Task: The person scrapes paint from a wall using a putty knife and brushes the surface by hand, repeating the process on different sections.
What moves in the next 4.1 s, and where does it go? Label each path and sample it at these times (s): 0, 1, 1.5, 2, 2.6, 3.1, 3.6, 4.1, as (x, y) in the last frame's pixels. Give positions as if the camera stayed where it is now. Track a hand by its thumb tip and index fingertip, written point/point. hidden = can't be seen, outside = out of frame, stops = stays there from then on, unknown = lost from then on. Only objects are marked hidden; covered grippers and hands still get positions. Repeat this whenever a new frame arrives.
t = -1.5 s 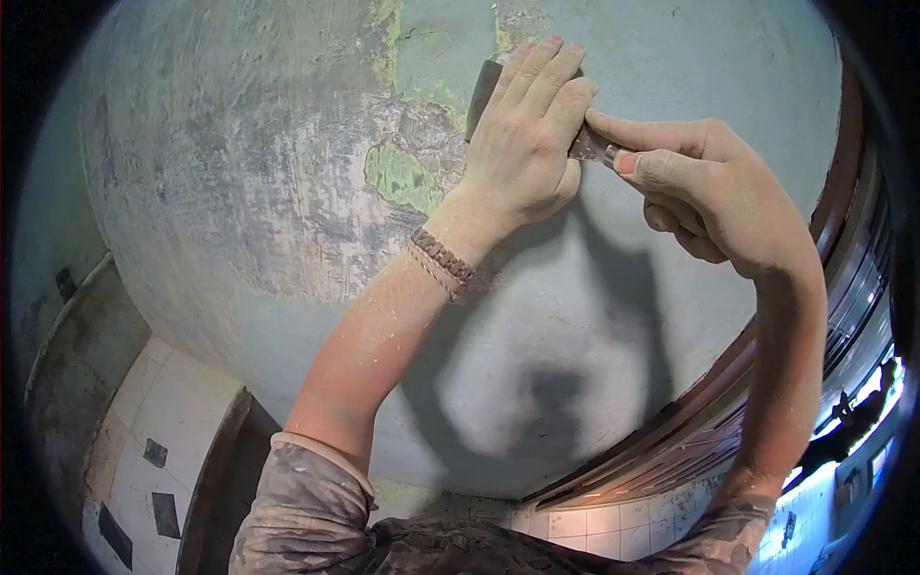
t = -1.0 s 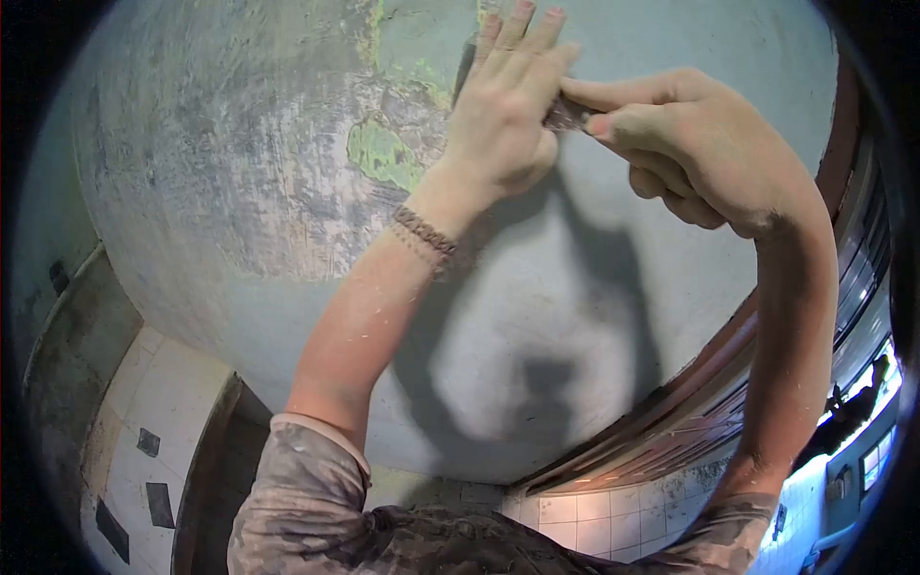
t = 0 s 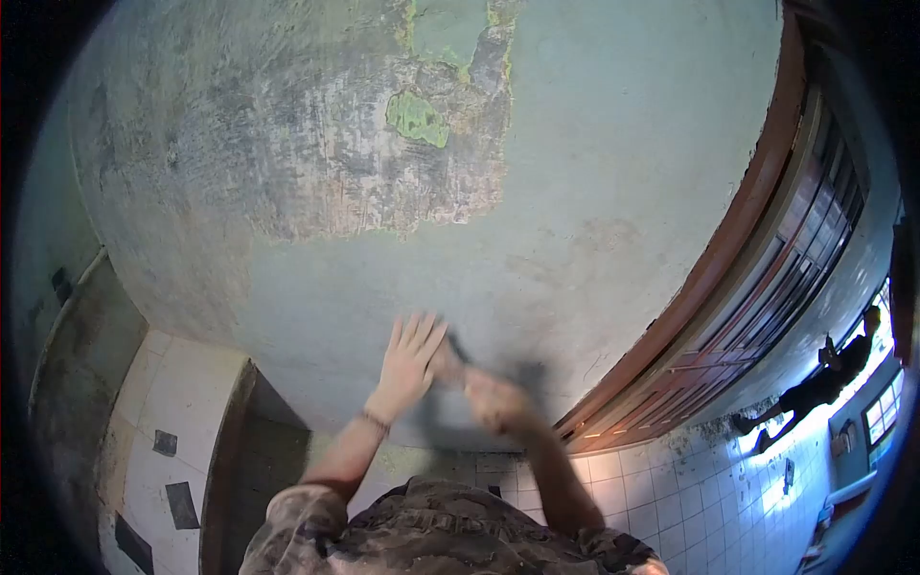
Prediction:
metal putty knife with wooden handle: (454, 369) (506, 410) (509, 281) (502, 290) (529, 228) (531, 233) (530, 257) (549, 218)
left hand: (426, 364)/(442, 324) (468, 404)/(477, 403) (506, 262)/(525, 286) (502, 262)/(510, 289) (536, 197)/(538, 237) (540, 209)/(534, 231) (543, 228)/(534, 250) (555, 192)/(552, 206)
right hand: (475, 393)/(464, 376) (512, 443)/(506, 428) (512, 308)/(503, 285) (501, 313)/(499, 298) (533, 249)/(525, 231) (531, 257)/(519, 236) (531, 279)/(518, 261) (546, 244)/(529, 226)

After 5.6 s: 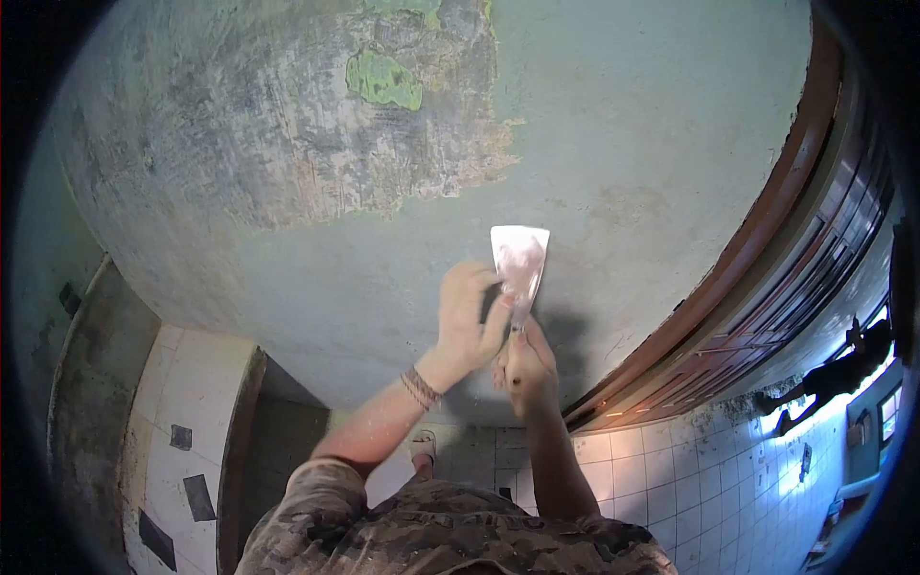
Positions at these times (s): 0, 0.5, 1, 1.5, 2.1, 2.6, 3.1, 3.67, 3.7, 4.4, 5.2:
metal putty knife with wooden handle: (519, 302) (532, 239) (529, 221) (521, 238) (542, 170) (527, 242) (527, 194) (537, 132) (534, 140) (535, 96) (512, 138)
left hand: (503, 292)/(493, 272) (545, 229)/(544, 225) (545, 215)/(548, 216) (543, 225)/(545, 222) (564, 147)/(567, 154) (551, 232)/(548, 222) (555, 177)/(555, 171) (558, 121)/(566, 110) (557, 126)/(564, 112) (547, 78)/(553, 69) (526, 116)/(542, 106)
right hand: (519, 332)/(507, 308) (535, 251)/(512, 238) (534, 244)/(518, 224) (528, 249)/(510, 235) (551, 187)/(526, 155) (533, 263)/(516, 234) (535, 211)/(519, 189) (553, 149)/(528, 130) (552, 152)/(526, 135) (554, 102)/(520, 86) (527, 135)/(499, 113)

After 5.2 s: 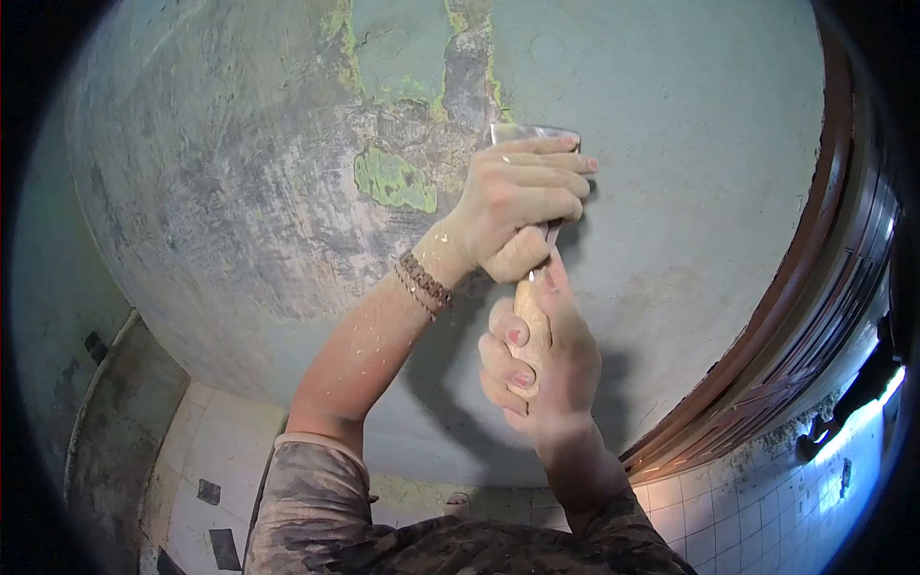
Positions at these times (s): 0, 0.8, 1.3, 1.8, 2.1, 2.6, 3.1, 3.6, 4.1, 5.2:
metal putty knife with wooden handle: (535, 256) (552, 373) (617, 438) (537, 316) (529, 256) (474, 299) (458, 187) (528, 348) (503, 217) outside
left hand: (548, 228)/(565, 212) (542, 367)/(565, 322) (565, 289)/(560, 224) (419, 291)/(411, 246) (413, 300)/(413, 259) (388, 312)/(390, 274) (379, 310)/(380, 271) (379, 305)/(371, 257) (365, 51)/outside unknown
right hand: (550, 259)/(520, 222) (555, 410)/(546, 375) (602, 484)/(616, 451) (524, 369)/(528, 321) (512, 319)/(523, 261) (452, 356)/(475, 315) (443, 254)/(474, 196) (497, 389)/(539, 358) (486, 301)/(536, 219) (563, 39)/outside

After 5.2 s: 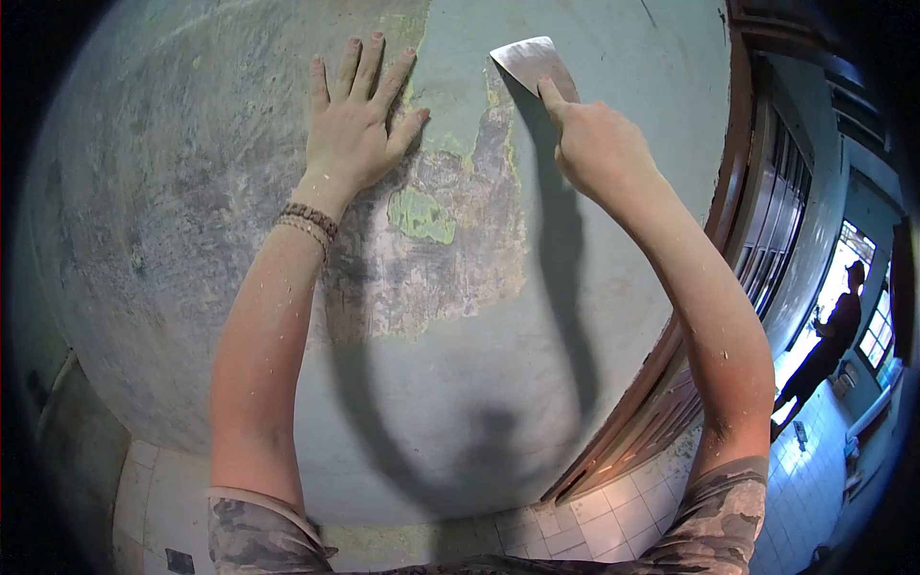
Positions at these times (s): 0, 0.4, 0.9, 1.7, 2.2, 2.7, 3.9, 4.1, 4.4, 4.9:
metal putty knife with wooden handle: (558, 89) (578, 117) (564, 139) (555, 74) (557, 82) (553, 81) (524, 77) (557, 81) (565, 81) (536, 74)
right hand: (578, 132)/(553, 90) (583, 129)/(602, 101) (556, 125)/(554, 144) (540, 82)/(560, 100) (546, 85)/(565, 108) (548, 88)/(570, 107) (509, 79)/(531, 96) (538, 85)/(565, 108) (548, 88)/(567, 103) (520, 82)/(538, 94)

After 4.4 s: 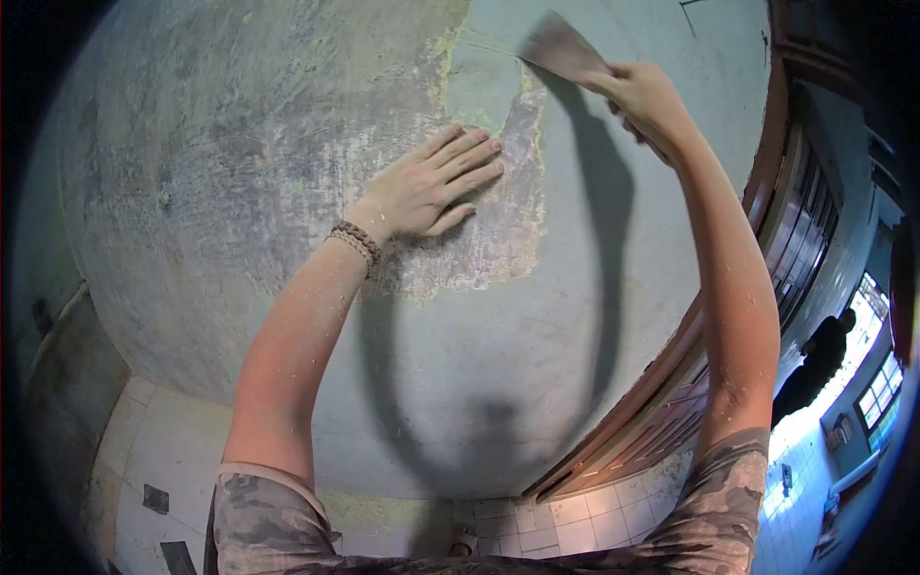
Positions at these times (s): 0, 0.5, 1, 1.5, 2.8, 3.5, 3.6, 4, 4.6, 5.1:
metal putty knife with wooden handle: (597, 75) (570, 64) (510, 47) (583, 75) (612, 95) (608, 91) (582, 82) (572, 70) (537, 60) (604, 71)
left hand: (474, 203)/(504, 162) (471, 199)/(501, 158) (458, 201)/(486, 154) (459, 202)/(487, 155) (460, 208)/(487, 158) (465, 203)/(494, 153) (468, 201)/(497, 152) (465, 207)/(487, 154) (457, 212)/(479, 160) (458, 208)/(477, 157)
right hand: (579, 79)/(598, 96) (552, 69)/(570, 84) (495, 53)/(524, 64) (569, 82)/(593, 104) (576, 95)/(615, 122) (568, 92)/(614, 113) (551, 87)/(599, 107) (536, 69)/(585, 84) (502, 59)/(563, 79) (563, 76)/(617, 99)

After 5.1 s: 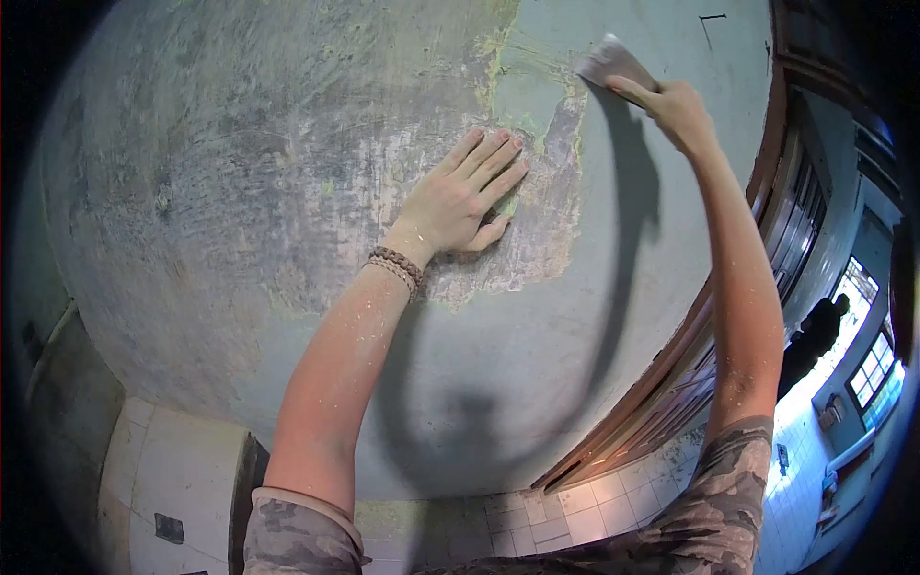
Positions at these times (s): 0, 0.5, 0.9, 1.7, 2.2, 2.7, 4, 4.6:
metal putty knife with wooden handle: (640, 82) (600, 64) (585, 52) (590, 61) (610, 185) (538, 405) (592, 184) (595, 155)
left hand: (503, 211)/(526, 161) (502, 210)/(525, 158) (499, 207)/(524, 155) (497, 207)/(522, 155) (507, 203)/(507, 159) (540, 351)/(541, 352) (597, 160)/(623, 141) (598, 140)/(620, 119)
right hand: (606, 85)/(645, 108) (570, 65)/(617, 92) (556, 60)/(614, 77) (555, 68)/(615, 75) (601, 194)/(603, 204) (533, 439)/(518, 431) (597, 186)/(587, 153) (604, 161)/(592, 137)

